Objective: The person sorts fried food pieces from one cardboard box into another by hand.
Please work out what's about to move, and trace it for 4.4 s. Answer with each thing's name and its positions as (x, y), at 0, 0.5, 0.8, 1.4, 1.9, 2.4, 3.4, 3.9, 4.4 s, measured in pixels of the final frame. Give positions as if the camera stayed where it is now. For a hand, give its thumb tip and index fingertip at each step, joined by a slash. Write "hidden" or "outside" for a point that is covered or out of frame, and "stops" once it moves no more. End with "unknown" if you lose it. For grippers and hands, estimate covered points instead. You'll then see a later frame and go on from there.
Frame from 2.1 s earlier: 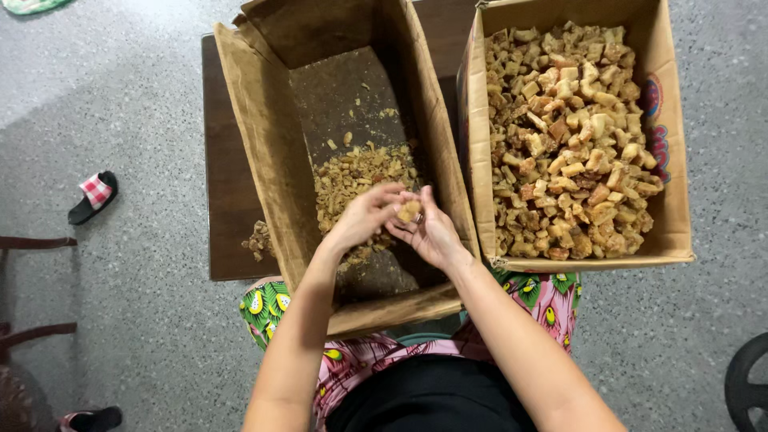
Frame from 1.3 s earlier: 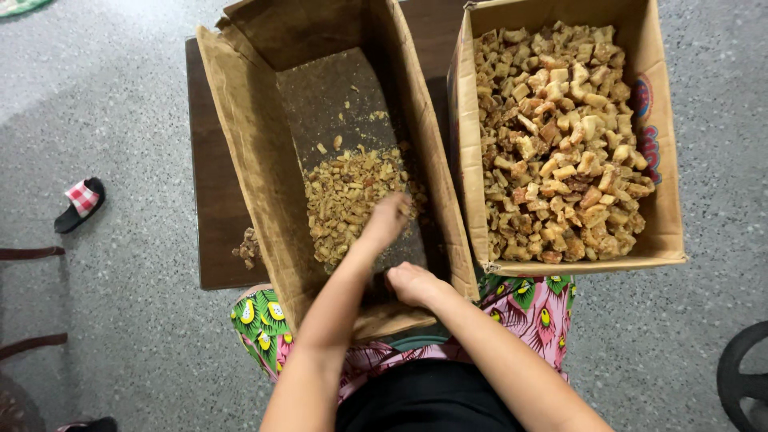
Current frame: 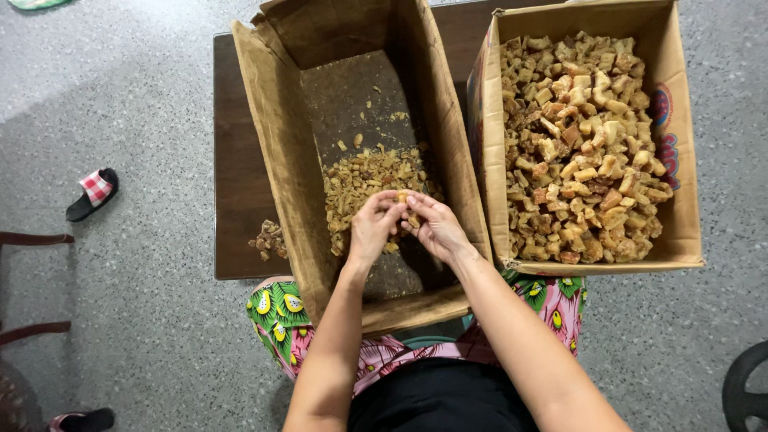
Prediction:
handful of fried food pieces: (408, 210) (408, 212) (412, 210) (422, 211) (434, 209) (421, 207) (433, 204) (422, 205) (429, 208)
left hand: (399, 205)/(394, 193) (398, 208)/(399, 193) (379, 196)/(391, 187) (384, 199)/(380, 176) (385, 239)/(401, 229) (395, 222)/(400, 193) (376, 213)/(381, 194) (393, 223)/(398, 191) (360, 193)/(364, 181)
right hand: (413, 199)/(403, 192) (409, 204)/(402, 193) (424, 203)/(410, 187) (431, 187)/(418, 193) (444, 187)/(436, 188) (449, 180)/(422, 181) (445, 183)/(437, 181) (443, 180)/(421, 183) (446, 178)/(430, 178)

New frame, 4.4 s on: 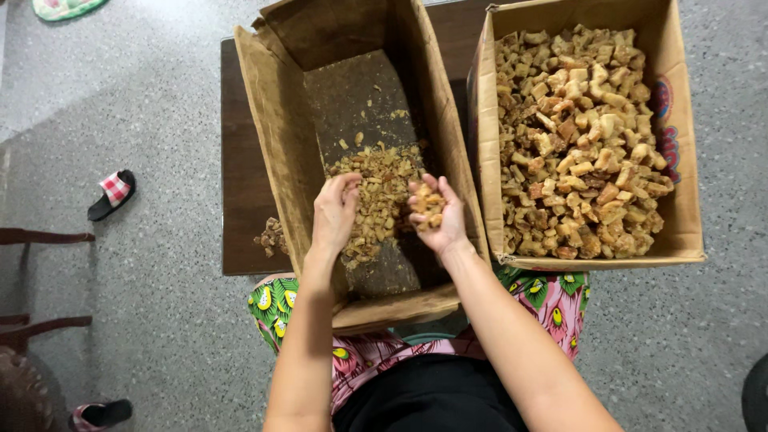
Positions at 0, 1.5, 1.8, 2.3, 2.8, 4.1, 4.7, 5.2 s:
handful of fried food pieces: (427, 206) (414, 217) (417, 214) hidden hidden hidden hidden hidden
handful of fried food pieces: hidden hidden hidden hidden hidden (417, 239) (431, 258) (421, 235)
left hand: (357, 191)/(362, 180) (392, 207)/(400, 194) (363, 199)/(360, 197) (349, 197)/(353, 188) (387, 253)/(391, 249) (383, 183)/(388, 179) (433, 203)/(436, 194) (402, 210)/(413, 191)
right hand: (444, 176)/(427, 176) (435, 180)/(401, 185) (434, 180)/(408, 187) (608, 134)/(573, 141) (605, 157)/(621, 140) (420, 215)/(411, 216) (434, 234)/(430, 234) (441, 212)/(423, 216)

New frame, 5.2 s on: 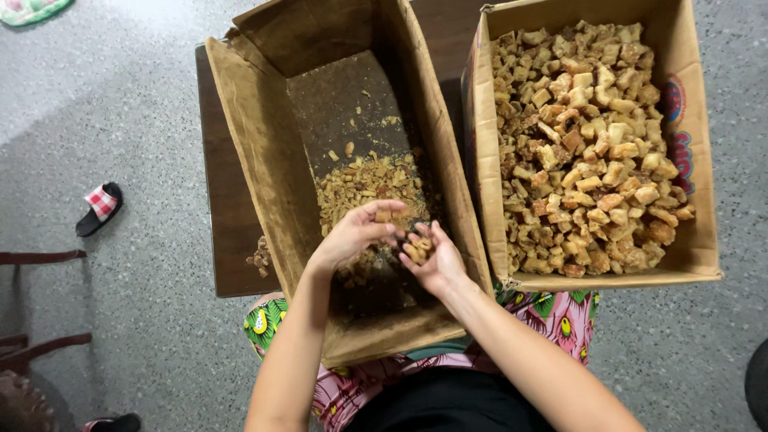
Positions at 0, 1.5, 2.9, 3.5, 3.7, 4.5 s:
handful of fried food pieces: (418, 247) hidden hidden (396, 252) (398, 260) (407, 246)
left hand: (395, 230)/(406, 207) (389, 224)/(394, 217) (411, 230)/(412, 223) (373, 236)/(375, 226) (383, 248)/(391, 231) (380, 193)/(382, 185)
right hand: (437, 222)/(419, 226) (374, 292)/(387, 300) (383, 293)/(387, 302) (410, 221)/(387, 235) (394, 226)/(378, 239) (412, 223)/(402, 226)

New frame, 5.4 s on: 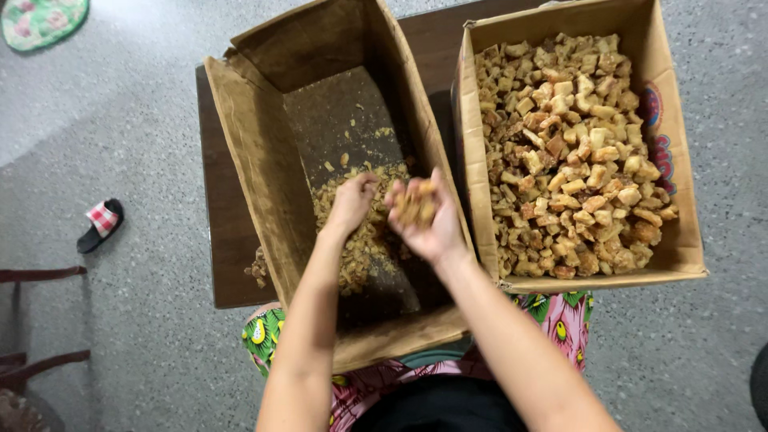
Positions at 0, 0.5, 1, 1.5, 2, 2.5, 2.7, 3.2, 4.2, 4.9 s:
handful of fried food pieces: (415, 205) (445, 153) (423, 162) (436, 186) (609, 121) hidden hidden hidden hidden hidden
handful of fried food pieces: hidden hidden hidden hidden hidden hidden hidden (393, 221) (391, 219) (420, 218)
left hand: (370, 188)/(377, 182) (414, 198)/(419, 184) (360, 181)/(358, 160) (333, 198)/(333, 185) (330, 231)/(324, 227) (361, 225)/(353, 213) (344, 231)/(347, 206) (381, 238)/(391, 202) (359, 223)/(365, 212) (342, 214)/(343, 205)
right hand: (439, 170)/(419, 190) (465, 121)/(447, 122) (443, 129)/(419, 123) (444, 149)/(430, 156) (632, 82)/(634, 73) (403, 197)/(398, 192) (424, 199)/(421, 193) (421, 193)/(395, 203) (399, 206)/(390, 202) (424, 192)/(415, 192)

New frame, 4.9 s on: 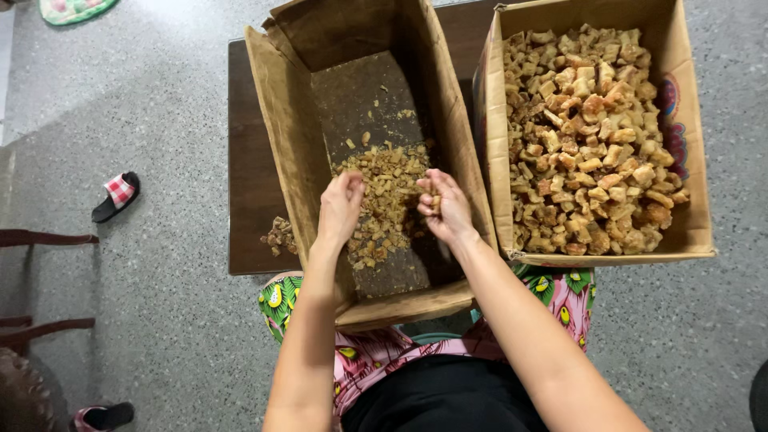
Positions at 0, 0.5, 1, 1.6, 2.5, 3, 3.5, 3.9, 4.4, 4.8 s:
left hand: (362, 185)/(363, 177) (374, 208)/(379, 199) (396, 197)/(403, 186) (353, 237)/(354, 231) (358, 220)/(356, 199) (380, 218)/(381, 211) (376, 230)/(385, 213) (388, 216)/(382, 212) (421, 190)/(425, 174) (350, 207)/(354, 200)
right hand: (439, 173)/(430, 173) (443, 176)/(436, 174) (432, 178)/(416, 182) (439, 174)/(432, 173) (437, 177)/(432, 173) (435, 178)/(431, 173) (439, 175)/(431, 178) (450, 169)/(429, 169) (441, 171)/(415, 173) (428, 177)/(423, 168)

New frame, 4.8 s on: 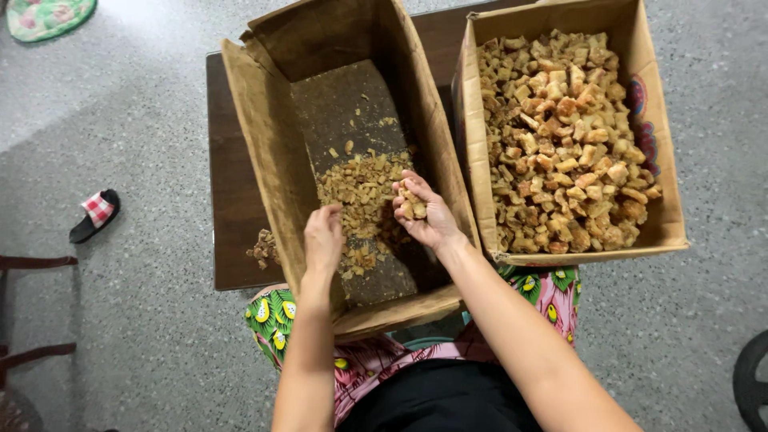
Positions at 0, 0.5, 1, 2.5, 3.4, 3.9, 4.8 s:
handful of fried food pieces: (412, 202) (602, 42) hidden hidden hidden hidden hidden
handful of fried food pieces: hidden hidden hidden (415, 209) (407, 208) (415, 216) (399, 212)
left hand: (335, 214)/(339, 207) (347, 212)/(351, 205) (367, 257)/(367, 237) (377, 243)/(381, 237) (391, 223)/(388, 220) (339, 196)/(346, 183) (356, 205)/(360, 203)
right hand: (410, 181)/(405, 172) (586, 51)/(592, 32) (466, 135)/(476, 107) (415, 191)/(413, 191) (412, 188)/(406, 195) (420, 197)/(411, 202) (410, 189)/(395, 195)

